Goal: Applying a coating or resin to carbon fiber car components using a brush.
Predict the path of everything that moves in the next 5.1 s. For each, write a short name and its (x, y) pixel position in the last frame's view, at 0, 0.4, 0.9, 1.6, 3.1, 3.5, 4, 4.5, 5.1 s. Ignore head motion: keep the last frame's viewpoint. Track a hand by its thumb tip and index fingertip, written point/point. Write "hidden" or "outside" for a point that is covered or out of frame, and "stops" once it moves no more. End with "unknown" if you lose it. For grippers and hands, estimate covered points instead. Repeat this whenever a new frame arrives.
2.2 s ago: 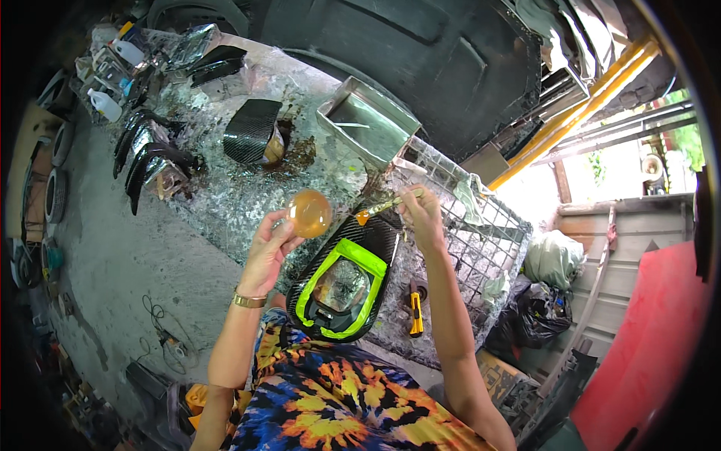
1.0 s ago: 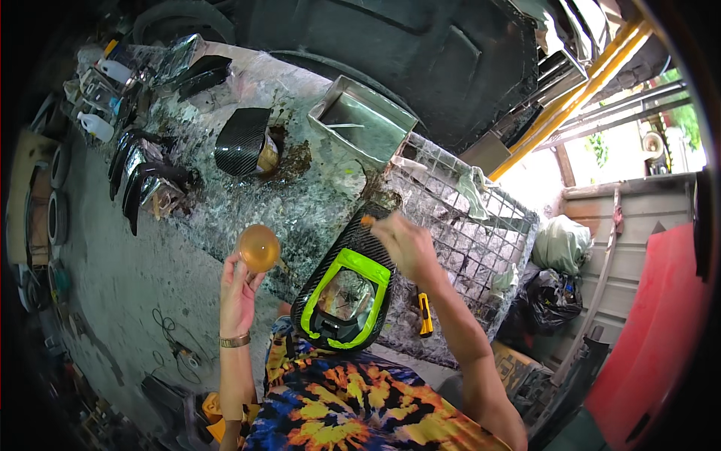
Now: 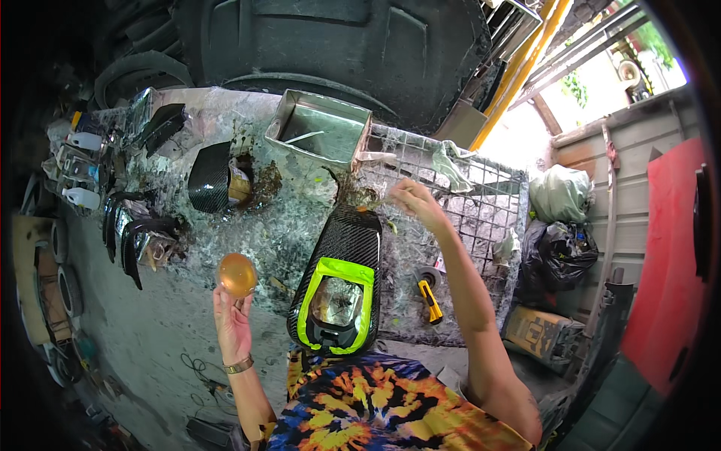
clear plastic cup of amber resin: (237, 276) (232, 276) (227, 282) (225, 311) (321, 386) (373, 360) (368, 358) (356, 377) (351, 380)
small brush with orange bristles: (383, 201) (362, 202) (367, 210) (381, 222) (393, 230) (402, 371) (384, 304) (386, 303) (397, 322)
left hand: (222, 293)/(225, 281) (218, 293)/(219, 277) (213, 303)/(215, 283) (214, 333)/(216, 314) (314, 399)/(312, 389) (363, 375)/(359, 364) (363, 377)/(355, 363) (352, 393)/(345, 382) (346, 395)/(340, 384)
right hand: (397, 191)/(394, 195) (377, 188)/(374, 192) (380, 202)/(376, 204) (393, 219)/(391, 219) (407, 216)/(407, 220) (413, 362)/(409, 359) (399, 282)/(397, 287) (396, 309)/(395, 303) (416, 324)/(409, 318)

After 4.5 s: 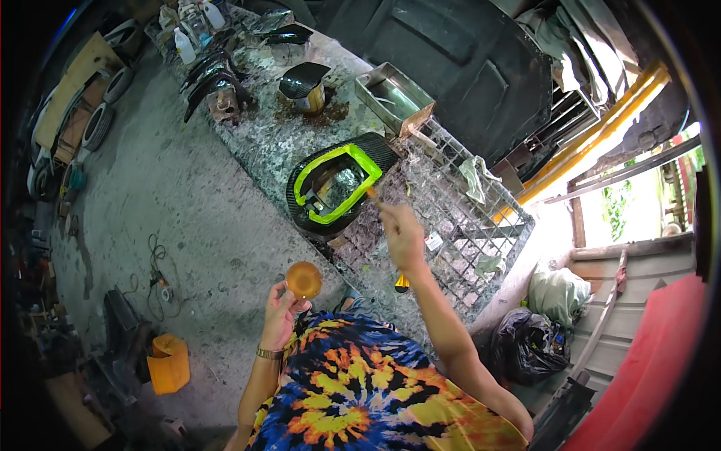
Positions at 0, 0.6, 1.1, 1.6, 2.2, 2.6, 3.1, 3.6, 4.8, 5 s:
clear plastic cup of amber resin: (303, 281) (297, 280) (276, 271) (258, 266) (283, 263) (298, 255) (271, 255) (263, 256) (256, 257) (255, 255)
small brush with orange bristles: (379, 203) (379, 221) (321, 256) (335, 254) (326, 266) (335, 259) (326, 243) (322, 257) (336, 258) (323, 256)
left hand: (290, 290)/(290, 283) (283, 288)/(284, 280) (259, 273)/(264, 265) (241, 265)/(246, 256) (266, 262)/(271, 254) (282, 256)/(287, 249) (256, 255)/(261, 249) (247, 257)/(252, 250) (240, 259)/(246, 252) (239, 258)/(245, 251)
right hand: (382, 217)/(386, 207) (394, 231)/(390, 225) (316, 275)/(321, 264) (328, 270)/(335, 265) (332, 282)/(335, 277) (350, 265)/(349, 263) (333, 251)/(333, 245) (317, 273)/(320, 264) (330, 273)/(336, 262) (316, 271)/(322, 259)

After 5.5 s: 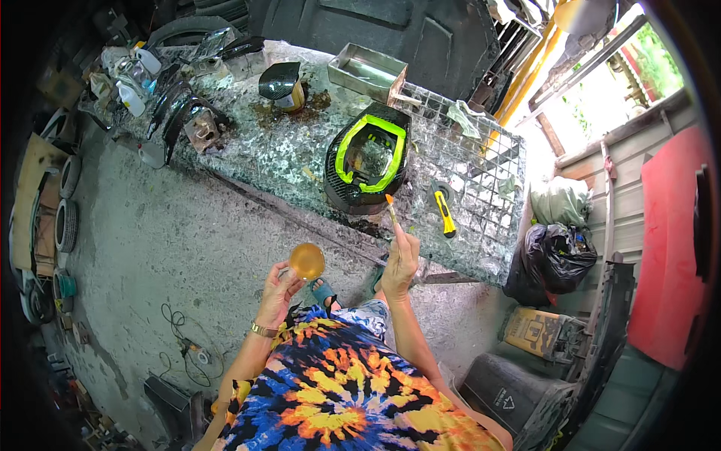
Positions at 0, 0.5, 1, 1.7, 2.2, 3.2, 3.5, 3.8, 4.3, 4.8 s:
clear plastic cup of amber resin: (305, 262) (306, 262) (307, 260) (319, 226) (324, 235) (318, 233) (316, 232) (310, 226) (285, 204) (278, 198)
small brush with orange bristles: (394, 218) (365, 214) (350, 228) (359, 184) (363, 222) (347, 131) (337, 182) (356, 121) (342, 149) (375, 104)
left hand: (292, 270)/(292, 263) (292, 269)/(292, 262) (295, 269)/(296, 261) (310, 237)/(307, 226) (314, 245)/(312, 237) (309, 245)/(306, 236) (309, 244)/(305, 236) (302, 239)/(298, 231) (273, 214)/(274, 204) (265, 207)/(269, 197)
right hand: (391, 242)/(394, 225) (371, 230)/(370, 216) (361, 249)/(357, 232) (366, 175)/(366, 176) (370, 238)/(367, 229) (349, 133)/(350, 131) (341, 193)/(338, 185) (360, 103)/(367, 109) (344, 151)/(349, 147) (379, 99)/(385, 105)

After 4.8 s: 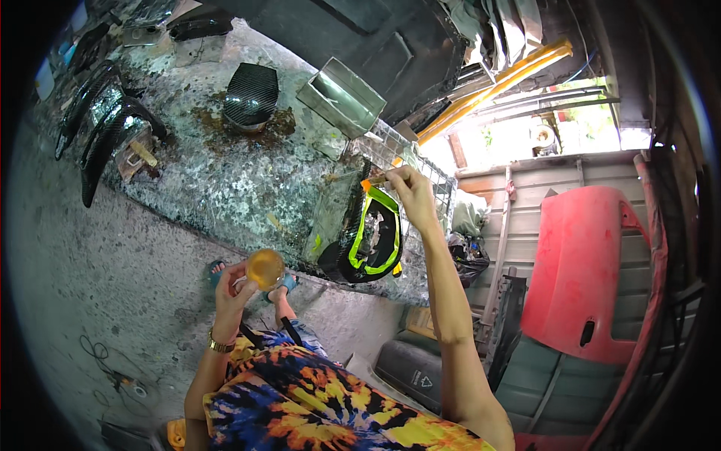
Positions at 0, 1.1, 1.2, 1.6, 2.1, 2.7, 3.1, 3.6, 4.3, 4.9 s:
clear plastic cup of amber resin: (264, 269) (266, 253) (266, 256) (276, 252) (303, 270) (301, 275) (303, 272) (307, 273) (312, 277) (319, 280)
small brush with orange bristles: (382, 177) (381, 146) (376, 143) (369, 217) (332, 273) (342, 229) (344, 242) (330, 257) (344, 263) (344, 274)
left hand: (254, 284)/(246, 264) (257, 266)/(249, 250) (256, 268)/(248, 253) (266, 264)/(262, 248) (298, 280)/(289, 263) (297, 288)/(285, 273) (301, 282)/(289, 270) (306, 284)/(294, 272) (311, 287)/(298, 274) (318, 291)/(305, 276)
right hand: (390, 175)/(391, 179) (382, 135)/(387, 141) (379, 137)/(381, 140) (373, 231)/(378, 226) (346, 287)/(346, 277) (341, 216)/(350, 217) (351, 235)/(351, 230) (332, 260)/(329, 253) (353, 274)/(350, 266) (335, 267)/(342, 263)

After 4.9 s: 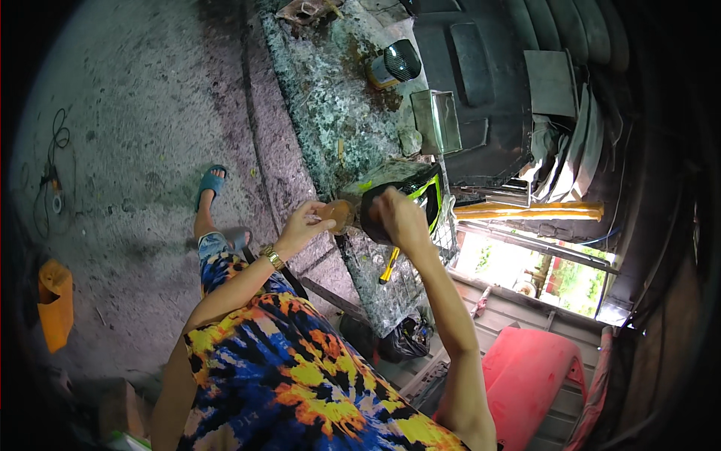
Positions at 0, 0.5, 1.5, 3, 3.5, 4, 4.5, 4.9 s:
clear plastic cup of amber resin: (339, 216) (339, 216) (341, 225) (325, 230) (306, 230) (306, 211) (304, 206) (294, 198)
small brush with orange bristles: (381, 214) (372, 245) (347, 240) (381, 246) (369, 255) (370, 251) (371, 242) (345, 233)
left hand: (332, 224)/(328, 206) (334, 223)/(327, 207) (334, 235)/(330, 217) (320, 236)/(314, 221) (296, 232)/(293, 217) (299, 208)/(296, 195) (298, 202)/(294, 190) (286, 193)/(283, 182)
right hand: (380, 202)/(386, 205) (377, 271)/(373, 260) (350, 254)/(354, 248) (388, 260)/(389, 250) (367, 270)/(373, 261) (356, 266)/(370, 263) (356, 257)/(370, 252) (329, 250)/(343, 242)

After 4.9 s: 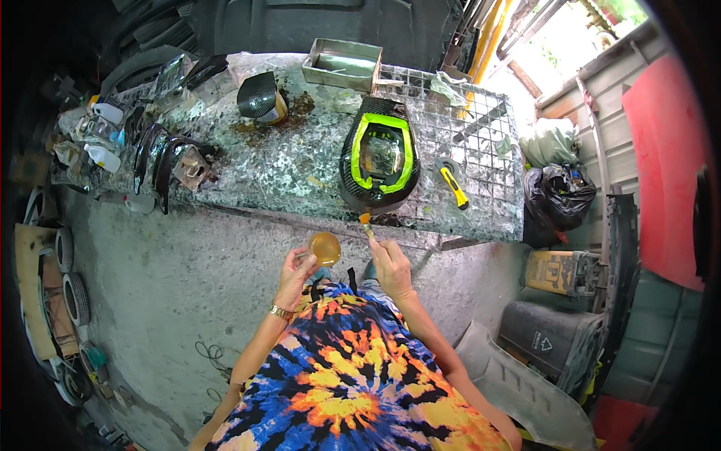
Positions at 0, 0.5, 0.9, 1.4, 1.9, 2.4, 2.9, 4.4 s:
clear plastic cup of amber resin: (323, 249) (320, 246) (316, 239) (315, 236) (318, 238) (317, 240) (313, 239) (326, 248)
small brush with orange bristles: (370, 232) (346, 215) (342, 196) (345, 198) (335, 200) (395, 238) (419, 230) (382, 209)
left hand: (312, 256)/(309, 249) (309, 254)/(308, 245) (304, 247)/(303, 238) (303, 243)/(303, 235) (306, 246)/(308, 236) (305, 247)/(306, 236) (299, 245)/(300, 236) (313, 256)/(312, 248)
right hand: (375, 254)/(374, 241) (352, 241)/(349, 227) (345, 221)/(344, 204) (348, 225)/(347, 206) (342, 231)/(337, 213) (400, 248)/(402, 241) (429, 241)/(428, 235) (388, 227)/(389, 217)

